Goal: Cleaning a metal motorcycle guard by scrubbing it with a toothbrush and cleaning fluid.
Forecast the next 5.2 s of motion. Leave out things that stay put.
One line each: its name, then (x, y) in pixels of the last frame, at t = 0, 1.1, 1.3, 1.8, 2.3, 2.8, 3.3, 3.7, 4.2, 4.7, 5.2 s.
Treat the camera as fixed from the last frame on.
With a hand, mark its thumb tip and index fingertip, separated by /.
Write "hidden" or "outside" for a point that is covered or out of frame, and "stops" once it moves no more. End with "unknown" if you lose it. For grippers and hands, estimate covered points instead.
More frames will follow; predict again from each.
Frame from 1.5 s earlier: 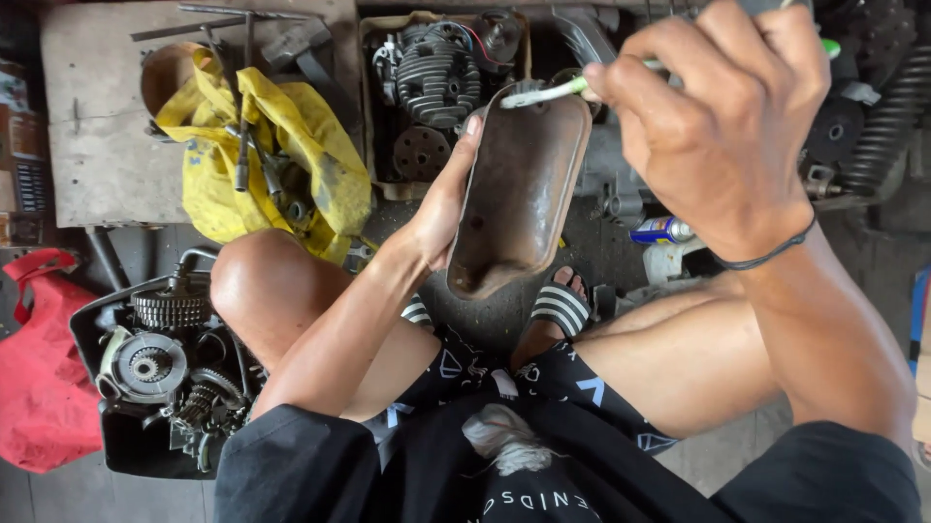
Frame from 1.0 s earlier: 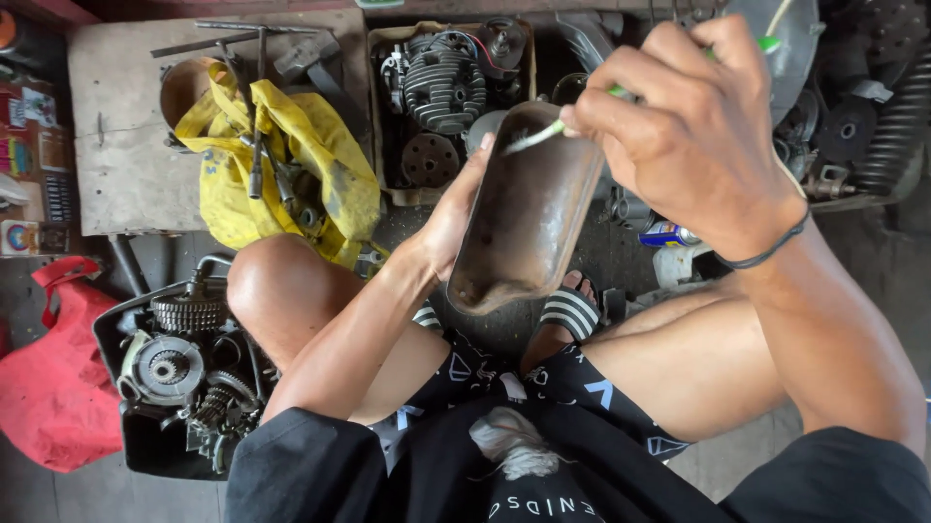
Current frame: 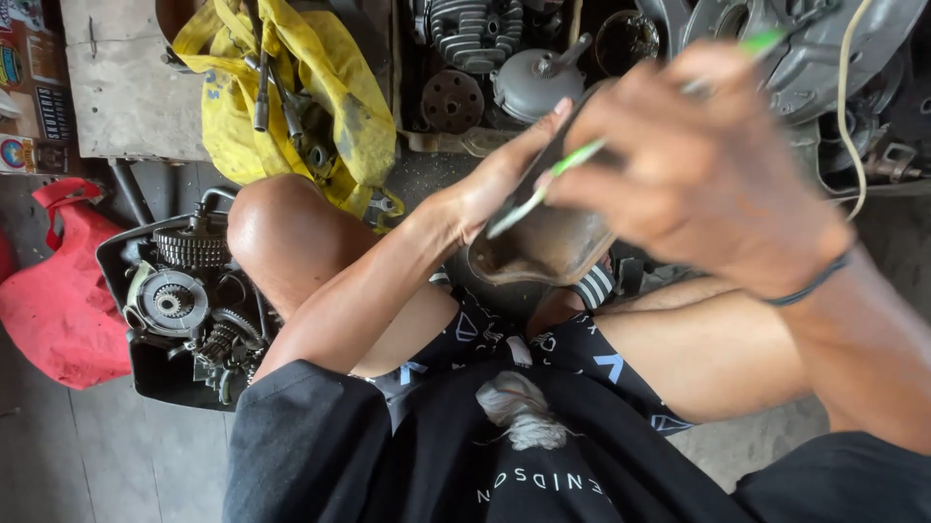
rusty metal motorcycle guard: (557, 203) (548, 85) (478, 76) (408, 73) (418, 119) (420, 109) (396, 37) (472, 21) (602, 81) (560, 30) (561, 19)
green and white toothbrush: (626, 131) (624, 160) (591, 160) (548, 208) (544, 220) (542, 178) (633, 115) (570, 80) outside outside (646, 74)
left hand: (556, 113)/(598, 151) (462, 46)/(483, 2) (412, 67)/(427, 27) (349, 89)/(379, 37) (349, 135)/(362, 92) (333, 83)/(336, 19) (326, 75)/(317, 0) outside (481, 32)/(573, 35) (465, 43)/(539, 18) (458, 45)/(537, 17)
right hand: (564, 141)/(562, 184) (564, 139)/(590, 152) (599, 164)/(576, 137) (580, 245)/(527, 196) (543, 236)/(519, 220) (555, 196)/(533, 165) (618, 130)/(627, 91) (540, 117)/(549, 95) outside outside (641, 91)/(626, 30)

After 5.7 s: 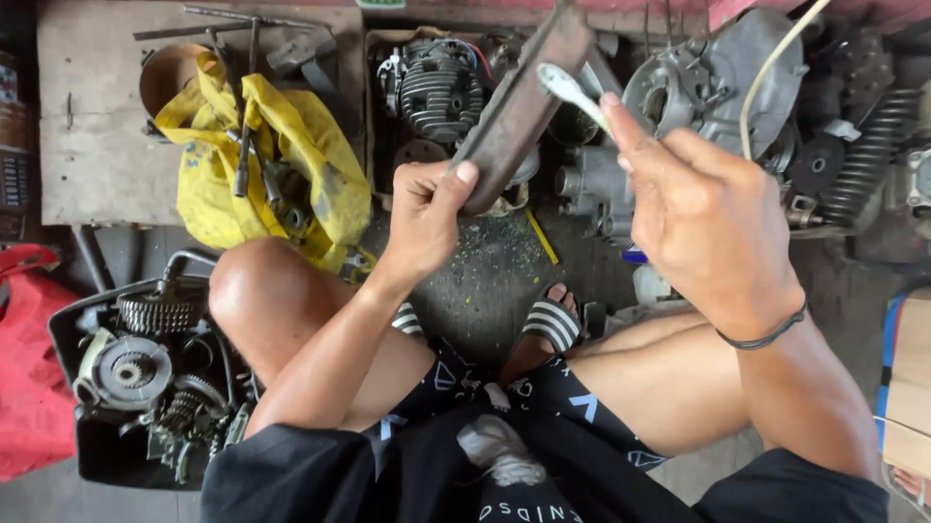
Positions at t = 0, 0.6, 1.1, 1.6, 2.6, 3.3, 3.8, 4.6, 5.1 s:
rusty metal motorcycle guard: (521, 109) (528, 116) (520, 118) (516, 115) (484, 95) (462, 90) (475, 87) (481, 82) (483, 82)
green and white toothbrush: (618, 131) (579, 191) (633, 119) (613, 136) (530, 203) (587, 165) (580, 141) (548, 177) (523, 195)
left hand: (467, 167)/(458, 215) (474, 195)/(449, 230) (469, 185)/(436, 222) (448, 167)/(423, 213) (382, 114)/(451, 94) (366, 111)/(419, 121) (386, 100)/(426, 105) (373, 104)/(430, 95) (376, 110)/(432, 90)
right hand: (644, 161)/(606, 102) (622, 213)/(561, 166) (659, 139)/(619, 93) (642, 163)/(605, 101) (551, 206)/(509, 177) (583, 163)/(555, 137) (580, 147)/(550, 117) (568, 196)/(531, 155) (552, 218)/(504, 172)

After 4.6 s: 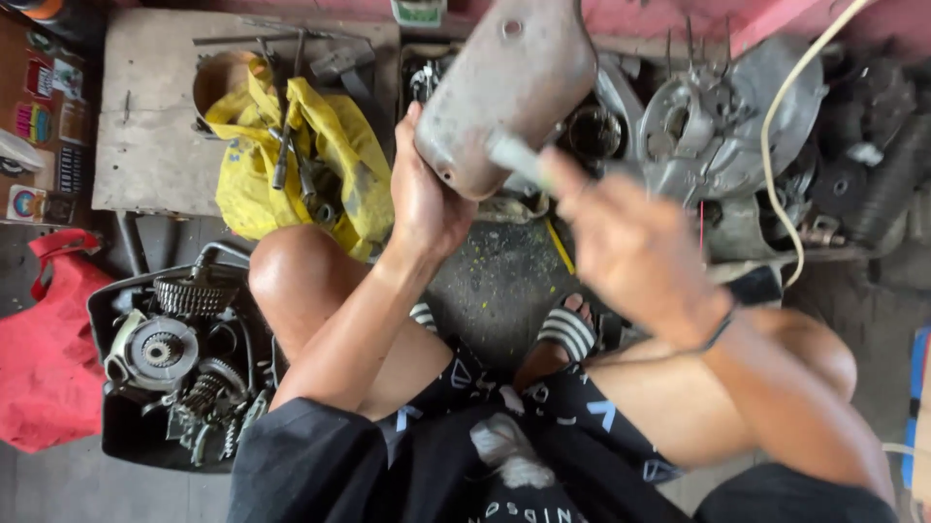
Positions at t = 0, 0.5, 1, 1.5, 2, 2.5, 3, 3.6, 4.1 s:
rusty metal motorcycle guard: (506, 94) (507, 94) (531, 106) (579, 134) (526, 159) (489, 152) (507, 160) (498, 170) (463, 137)
green and white toothbrush: (564, 183) (540, 199) (616, 143) (650, 151) (605, 146) (563, 191) (534, 203) (515, 228) (541, 257)
left hand: (405, 110)/(457, 105) (407, 115)/(460, 100) (423, 117)/(487, 108) (479, 132)/(542, 207) (438, 128)/(543, 123) (407, 117)/(526, 105) (425, 131)/(533, 112) (418, 124)/(531, 117) (364, 132)/(440, 92)
right hand: (583, 202)/(550, 161) (567, 223)/(523, 176) (583, 155)/(606, 96) (638, 107)/(637, 92) (580, 150)/(594, 149) (569, 207)/(567, 185) (558, 253)/(527, 181) (543, 256)/(498, 211) (576, 294)/(521, 248)

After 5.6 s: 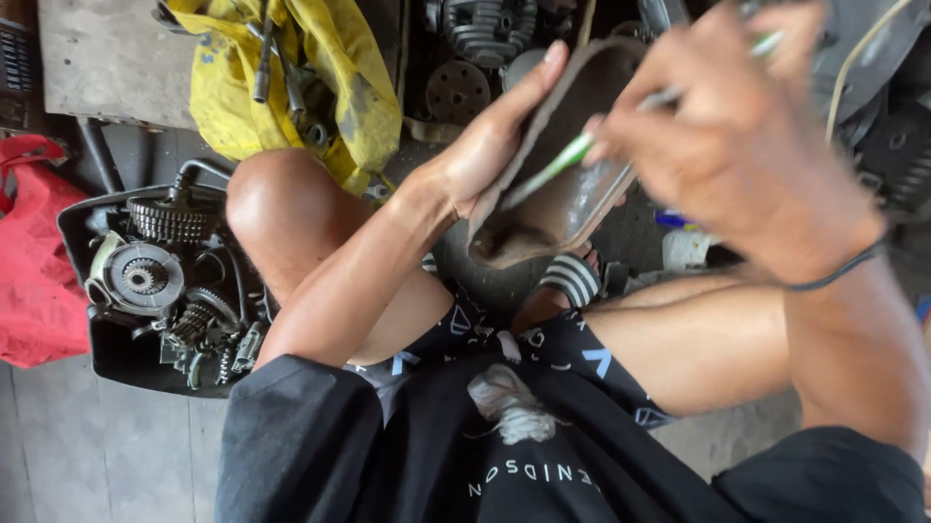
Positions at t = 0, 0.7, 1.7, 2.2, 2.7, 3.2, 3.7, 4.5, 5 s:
rusty metal motorcycle guard: (564, 157) (556, 157) (547, 86) (514, 74) (532, 86) (441, 57) (423, 75) (462, 51) (541, 89)
green and white toothbrush: (618, 128) (610, 132) (644, 137) (637, 119) (677, 73) (562, 219) (556, 222) (633, 160) (612, 68)
left hand: (549, 60)/(607, 93) (539, 51)/(589, 120) (481, 49)/outside (413, 14)/outside (443, 17)/outside (335, 117)/(387, 32) (317, 129)/(338, 47) (329, 24)/outside (483, 12)/outside
right hand: (602, 116)/(625, 137) (591, 112)/(591, 142) (625, 137)/(624, 153) (602, 101)/(627, 142) (656, 41)/(673, 91) (567, 245)/(575, 217) (560, 240)/(564, 239) (642, 180)/(656, 157) (555, 143)/(570, 96)

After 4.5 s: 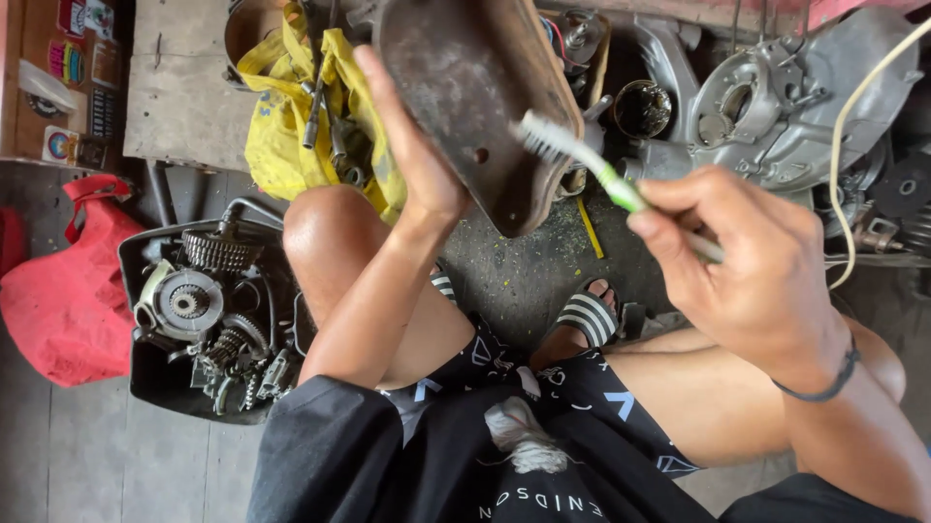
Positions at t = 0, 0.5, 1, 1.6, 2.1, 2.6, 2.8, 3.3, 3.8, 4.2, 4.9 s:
rusty metal motorcycle guard: (477, 99) (546, 132) (576, 119) (552, 136) (545, 153) (543, 149) (543, 141) (545, 143) (556, 145) (569, 108) (560, 103)
green and white toothbrush: (628, 196) (609, 115) (682, 81) (681, 80) (638, 177) (674, 153) (685, 140) (657, 172) (663, 153) (659, 118) (658, 121)
left hand: (362, 78)/(412, 14) (494, 68)/(551, 46) (521, 80)/(580, 84) (498, 69)/(549, 69) (500, 75)/(543, 92) (506, 79)/(520, 137) (512, 73)/(526, 133) (516, 83)/(516, 139) (526, 103)/(520, 138) (571, 142)/(540, 124) (562, 147)/(530, 127)
right hand: (638, 214)/(649, 193) (558, 180)/(572, 139) (628, 137)/(630, 115) (682, 91)/(668, 36) (650, 191)/(610, 156) (694, 172)/(652, 138) (716, 152)/(678, 119) (690, 196)/(649, 157) (685, 179)/(655, 136) (688, 147)/(658, 95) (691, 152)/(659, 100)

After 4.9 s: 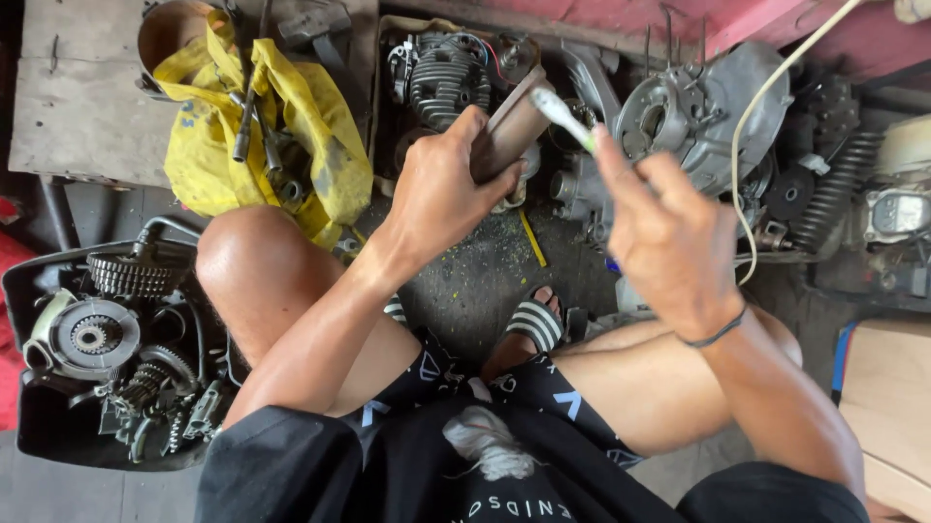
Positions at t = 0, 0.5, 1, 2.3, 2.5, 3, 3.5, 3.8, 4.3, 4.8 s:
rusty metal motorcycle guard: (509, 131) (511, 131) (516, 129) (507, 147) (510, 141) (512, 140) (540, 168) (581, 129) (542, 109) (522, 95)
green and white toothbrush: (598, 150) (588, 149) (579, 156) (556, 196) (587, 169) (591, 175) (628, 120) (686, 103) (677, 110) (596, 150)
left hand: (512, 170)/(481, 152) (510, 172)/(485, 150) (513, 170)/(486, 149) (454, 88)/(502, 129) (462, 87)/(478, 133) (465, 89)/(482, 130) (504, 114)/(503, 157) (483, 121)/(547, 117) (449, 101)/(517, 84) (432, 89)/(497, 63)
right hand: (626, 178)/(598, 132) (624, 172)/(585, 127) (605, 176)/(574, 140) (590, 212)/(543, 176) (614, 189)/(581, 155) (619, 189)/(582, 159) (600, 155)/(592, 97) (666, 101)/(660, 101) (672, 122)/(677, 54) (612, 181)/(584, 137)

